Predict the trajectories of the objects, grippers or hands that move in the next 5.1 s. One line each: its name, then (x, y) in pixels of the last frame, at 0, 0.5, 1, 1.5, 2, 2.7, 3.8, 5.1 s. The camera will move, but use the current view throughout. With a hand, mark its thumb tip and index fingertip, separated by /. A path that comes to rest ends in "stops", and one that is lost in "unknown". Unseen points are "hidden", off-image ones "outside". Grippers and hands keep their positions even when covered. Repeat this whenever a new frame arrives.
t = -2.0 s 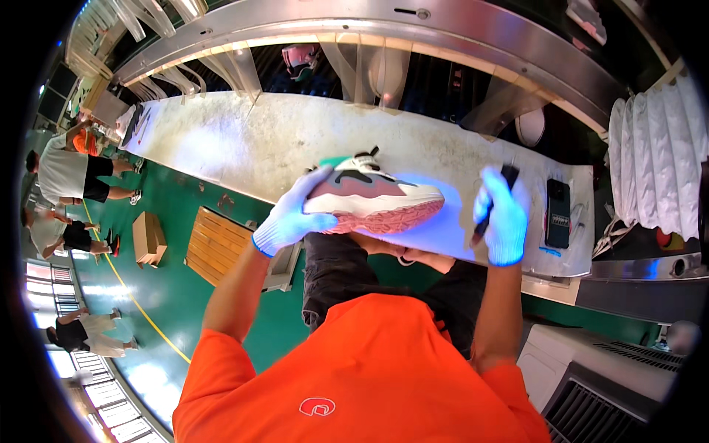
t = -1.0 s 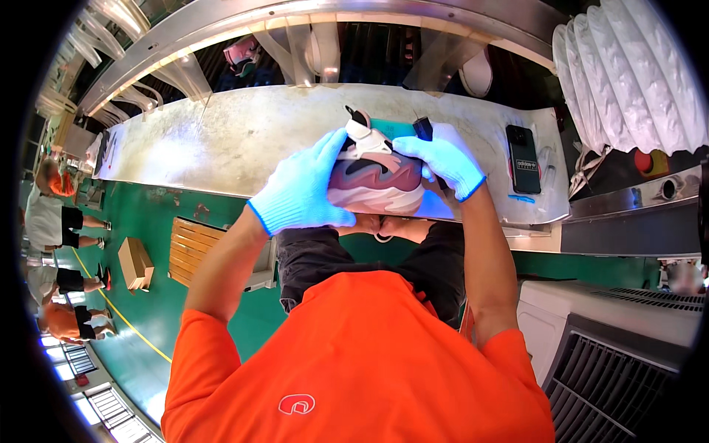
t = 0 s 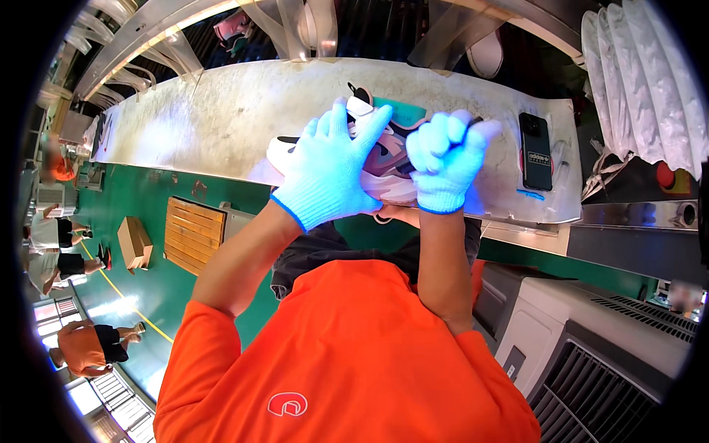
pink and white sneaker on a teal last: (371, 161) (368, 158) (371, 161) (368, 166) (357, 163) (374, 157) (365, 175) (359, 161)
black-handled knife: (471, 125) (438, 141) (426, 178) hidden hidden (478, 151) (486, 147) (486, 147)
left hand: (370, 192)/(386, 108) (370, 193)/(387, 127) (371, 199)/(383, 136) (369, 204)/(374, 138) (361, 197)/(341, 115) (362, 209)/(373, 112) (378, 215)/(374, 154) (378, 210)/(380, 150)
right hand: (498, 122)/(455, 141) (499, 106)/(460, 123) (386, 205)/(430, 126) (379, 197)/(418, 123) (376, 196)/(422, 123) (470, 114)/(459, 114) (452, 148)/(482, 106) (373, 196)/(385, 150)

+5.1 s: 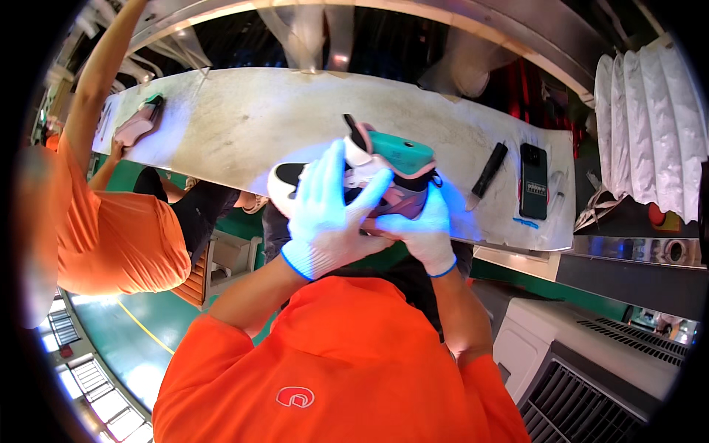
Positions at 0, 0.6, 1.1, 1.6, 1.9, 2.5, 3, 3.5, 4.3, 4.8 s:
pink and white sneaker on a teal last: (366, 183) (355, 187) (375, 180) (354, 194) (345, 195) (348, 198) (390, 151) (388, 143) (403, 137) (378, 140)
left hand: (379, 231)/(388, 175) (313, 218)/(308, 141) (374, 215)/(347, 151) (342, 221)/(347, 157) (325, 222)/(336, 160) (336, 221)/(340, 172) (364, 160)/(360, 118) (353, 136)/(347, 129) (392, 152)/(364, 118) (358, 171)/(351, 132)
right hand: (377, 219)/(390, 173) (390, 205)/(406, 163) (383, 213)/(398, 172) (359, 240)/(403, 191) (361, 246)/(405, 205) (353, 244)/(404, 203) (392, 172)/(405, 141) (410, 156)/(427, 133) (435, 137)/(433, 130) (480, 163)/(500, 139)

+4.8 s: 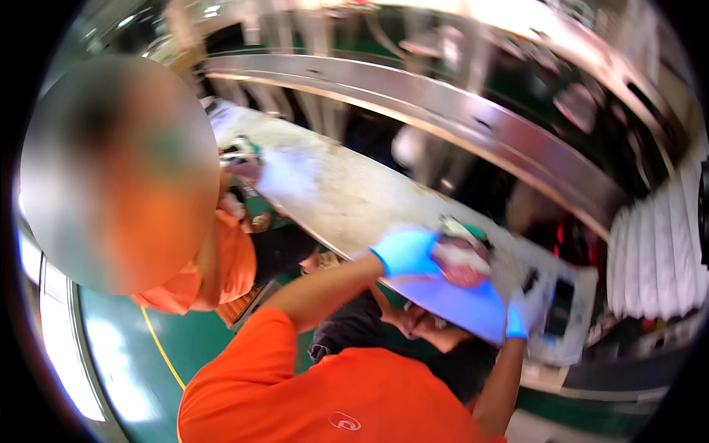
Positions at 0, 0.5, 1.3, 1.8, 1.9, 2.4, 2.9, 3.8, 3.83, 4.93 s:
pink and white sneaker on a teal last: (460, 255) (453, 248) (452, 267) (524, 202) (593, 108) outside hidden hidden hidden hidden
black-handled knife: (530, 282) (475, 312) (508, 299) (506, 312) stops
sneaker upper on a teal last: hidden hidden hidden hidden hidden (513, 202) (482, 224) (407, 272) (408, 272) (455, 282)
pink and white shoe sole: (576, 105) (576, 105) (576, 105) (576, 105) (576, 105) (576, 105) (563, 93) (541, 141) (538, 157) (469, 334)
left hand: (437, 274)/(439, 243) (428, 264)/(428, 225) (424, 285)/(433, 245) (407, 253)/(386, 212) (404, 253)/(390, 223) (406, 256)/(396, 229) (514, 213)/(505, 202) (390, 313)/(402, 305) (392, 314)/(404, 306) (442, 291)/(453, 256)
right hand: (522, 289)/(542, 272) (465, 294)/(465, 296) (488, 293)/(513, 276) (551, 252)/(553, 237) (602, 162)/(621, 159) (557, 34)/(569, 11) (551, 107)/(556, 106) (543, 166)/(544, 153) (535, 208)/(536, 194) (473, 346)/(490, 327)

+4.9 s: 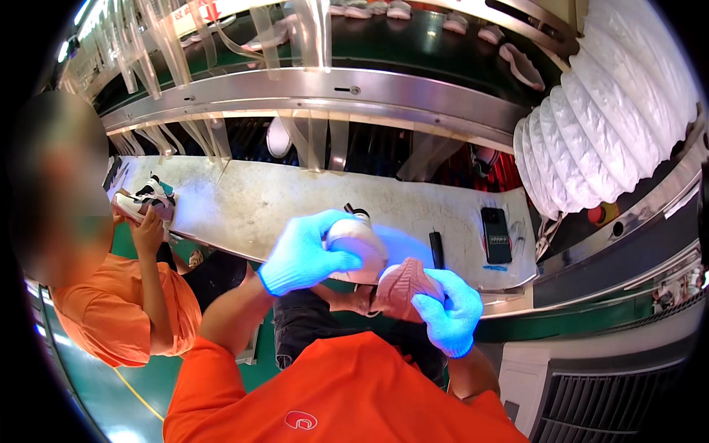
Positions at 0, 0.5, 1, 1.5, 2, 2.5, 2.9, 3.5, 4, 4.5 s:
sneaker upper on a teal last: (354, 244) (377, 242) (366, 255) (361, 258) (360, 254) (366, 252) (377, 250) (373, 246) (384, 246) (385, 248)
pink and white shoe sole: (405, 290) (388, 294) (375, 305) (373, 310) (373, 305) (377, 307) (370, 305) (355, 306) (347, 294) (342, 292)
left hand: (356, 258)/(355, 222) (379, 275)/(365, 263) (363, 314)/(358, 296) (363, 317)/(351, 308) (366, 312)/(352, 306) (362, 311)/(343, 288) (358, 309)/(364, 270) (339, 302)/(351, 274) (347, 304)/(348, 266) (333, 313)/(333, 264)
right hand: (412, 300)/(421, 277) (408, 281)/(411, 257) (381, 310)/(392, 289) (378, 315)/(386, 297) (378, 308)/(387, 294) (373, 311)/(401, 278) (362, 309)/(394, 265) (342, 304)/(371, 262) (337, 305)/(370, 252) (335, 298)/(366, 259)

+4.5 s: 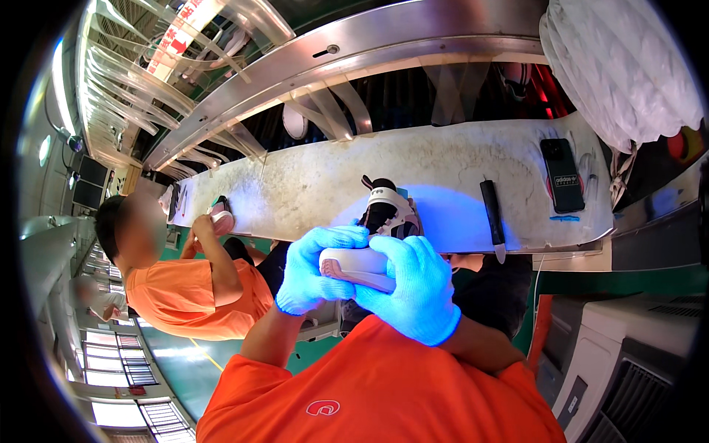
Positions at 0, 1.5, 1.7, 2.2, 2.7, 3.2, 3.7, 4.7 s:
sneaker upper on a teal last: (379, 230) (381, 229) (381, 228) (368, 220) (378, 219) (371, 217) (363, 215) (378, 214)
pink and white shoe sole: (360, 277) (366, 276) (367, 273) (359, 255) (369, 257) (360, 253) (351, 247) (364, 246)
left hand: (355, 301)/(352, 246) (360, 279)/(343, 243) (358, 277)/(341, 241) (358, 266)/(344, 232) (357, 253)/(338, 223) (342, 260)/(327, 228) (328, 256)/(319, 225) (349, 263)/(352, 207)
right hand: (356, 283)/(375, 240) (365, 292)/(393, 274) (364, 290)/(394, 272) (355, 273)/(382, 215) (363, 277)/(392, 250) (361, 268)/(387, 238) (355, 261)/(378, 218) (365, 264)/(393, 224)

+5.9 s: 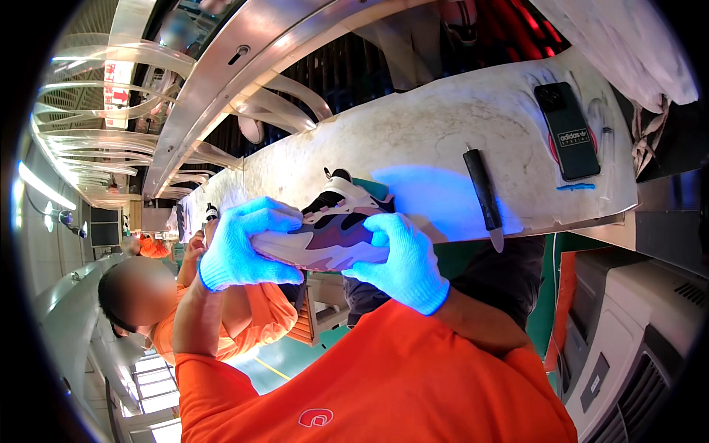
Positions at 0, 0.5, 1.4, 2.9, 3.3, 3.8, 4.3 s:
left hand: (300, 282)/(295, 227) (316, 279)/(308, 224) (303, 289)/(297, 226) (309, 284)/(296, 235) (309, 284)/(296, 235) (282, 242)/(298, 205) (333, 264)/(319, 223)
right hand: (348, 266)/(369, 226) (355, 281)/(373, 251) (345, 271)/(365, 231) (352, 268)/(371, 222) (359, 271)/(367, 248) (353, 272)/(348, 244) (350, 270)/(355, 222)

